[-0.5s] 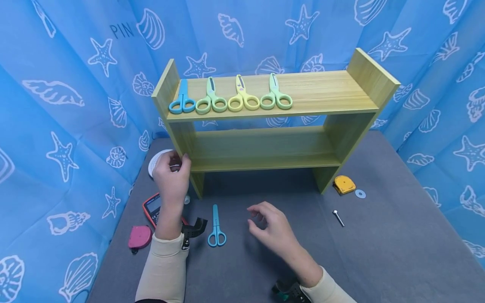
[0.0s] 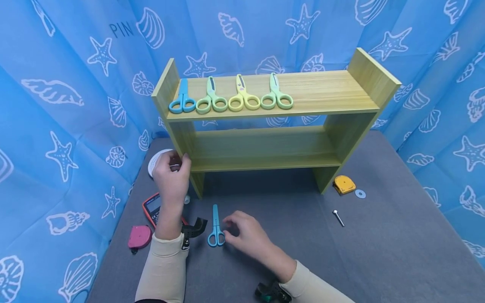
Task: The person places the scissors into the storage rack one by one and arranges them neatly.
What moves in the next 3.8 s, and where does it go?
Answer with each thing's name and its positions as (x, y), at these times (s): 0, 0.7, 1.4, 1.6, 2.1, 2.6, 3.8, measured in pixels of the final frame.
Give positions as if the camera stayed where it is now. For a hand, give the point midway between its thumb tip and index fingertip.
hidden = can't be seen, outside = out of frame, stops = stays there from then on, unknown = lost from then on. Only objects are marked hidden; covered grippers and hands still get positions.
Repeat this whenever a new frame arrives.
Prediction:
light blue scissors: (216, 229) (216, 229) (242, 232) (250, 234) (275, 230) (316, 197) (320, 91)
right hand: (229, 228) (229, 236) (257, 239) (266, 242) (292, 238) (333, 206) (339, 96)

